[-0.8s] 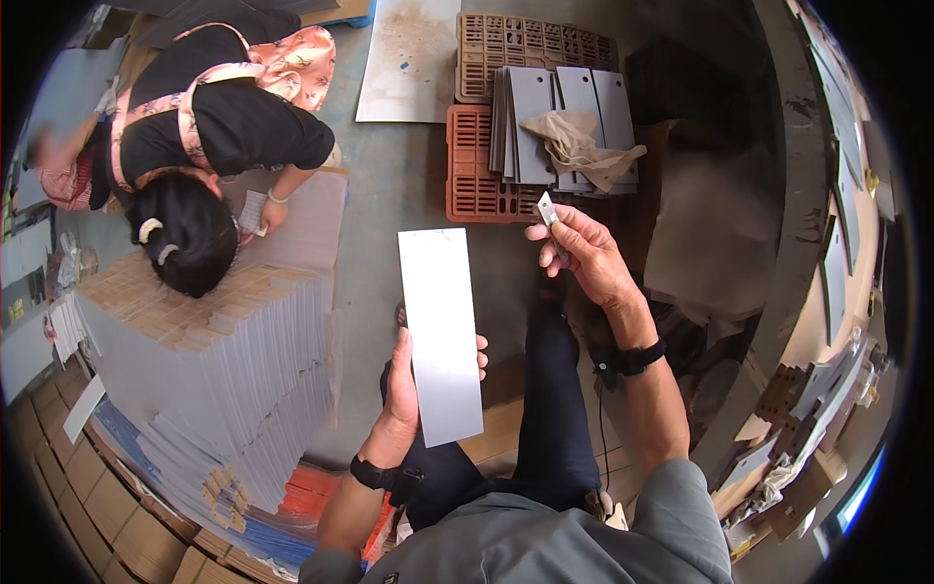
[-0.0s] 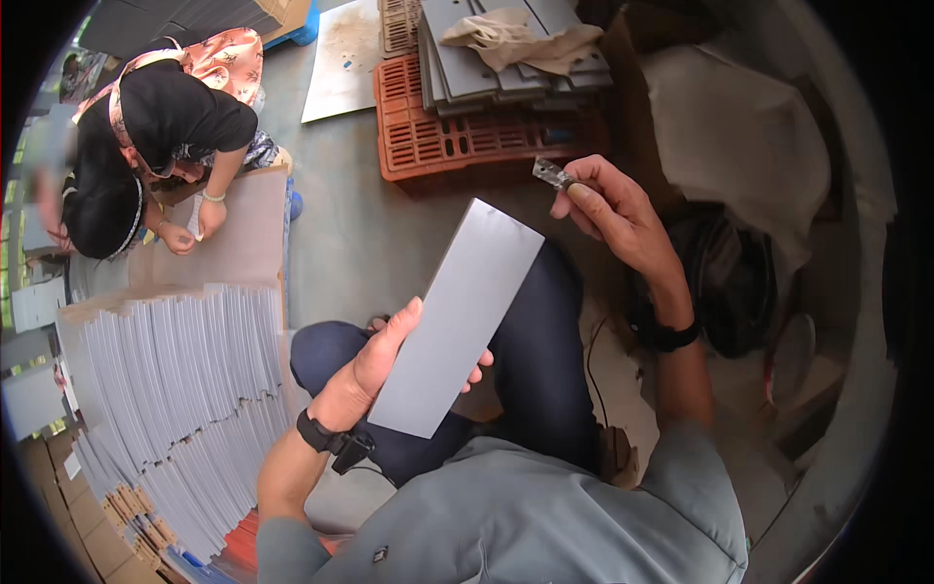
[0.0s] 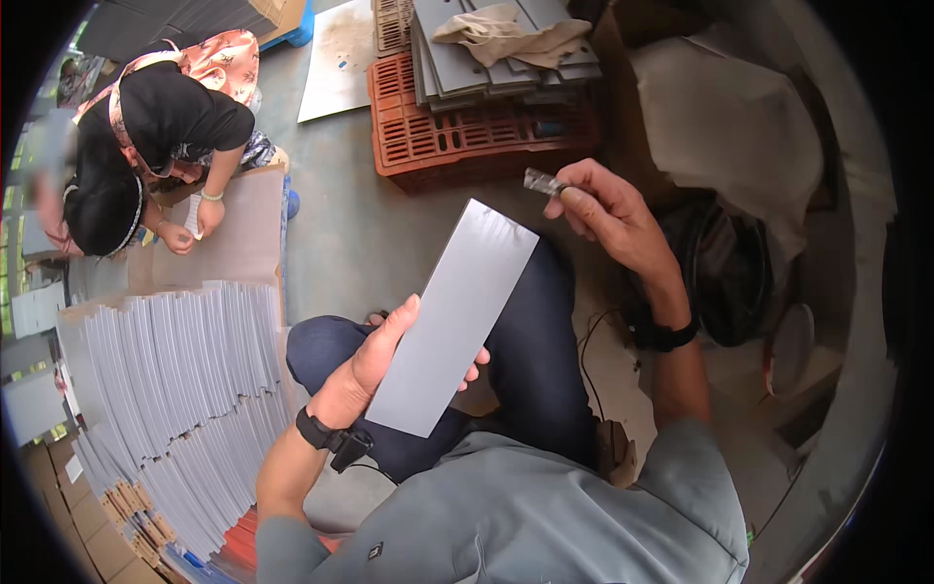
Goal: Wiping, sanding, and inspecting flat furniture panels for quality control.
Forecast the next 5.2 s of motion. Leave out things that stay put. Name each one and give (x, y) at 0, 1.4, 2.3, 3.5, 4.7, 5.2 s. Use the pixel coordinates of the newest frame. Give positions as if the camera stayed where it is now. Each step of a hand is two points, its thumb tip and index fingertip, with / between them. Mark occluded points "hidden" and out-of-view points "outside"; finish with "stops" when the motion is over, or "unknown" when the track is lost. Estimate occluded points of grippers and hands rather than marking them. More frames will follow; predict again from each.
gray rectangular panel: (451, 318) (465, 360) stops
small metal scraper blade: (544, 182) (522, 258) (522, 258) (535, 289) (531, 294) (523, 283)
left hand: (409, 292)/(477, 319) (435, 339)/(477, 363) stops
right hand: (571, 184)/(557, 188) (548, 266)/(557, 260) (548, 265)/(558, 256) (554, 286)/(566, 275) (552, 292)/(564, 281) (548, 286)/(559, 273)

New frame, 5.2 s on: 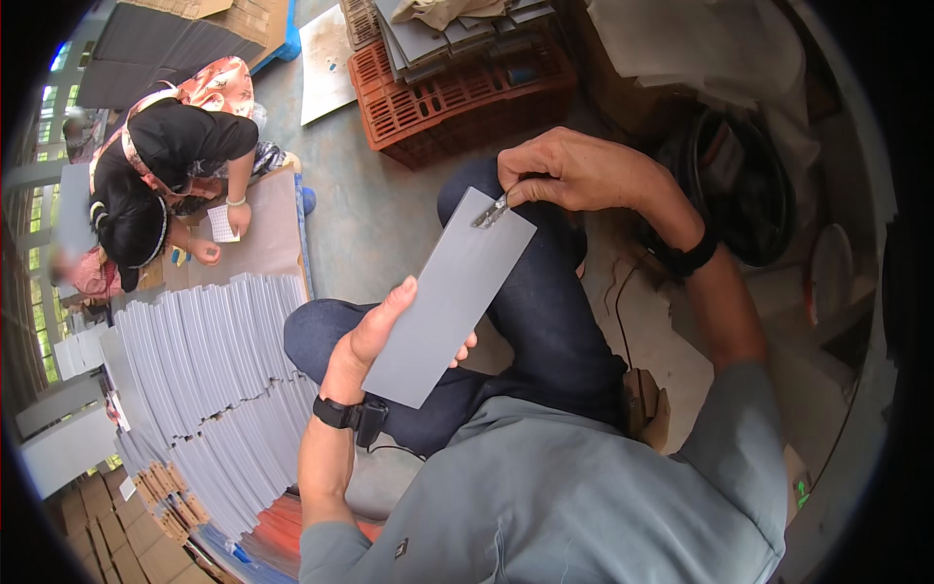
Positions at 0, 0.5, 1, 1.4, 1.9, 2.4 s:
small metal scraper blade: (490, 212) (492, 216) (501, 223) (494, 219) (511, 235) (487, 208)
right hand: (516, 209)/(528, 196) (513, 212)/(525, 198) (518, 215)/(531, 202) (516, 214)/(529, 201) (527, 225)/(536, 213) (509, 204)/(523, 191)

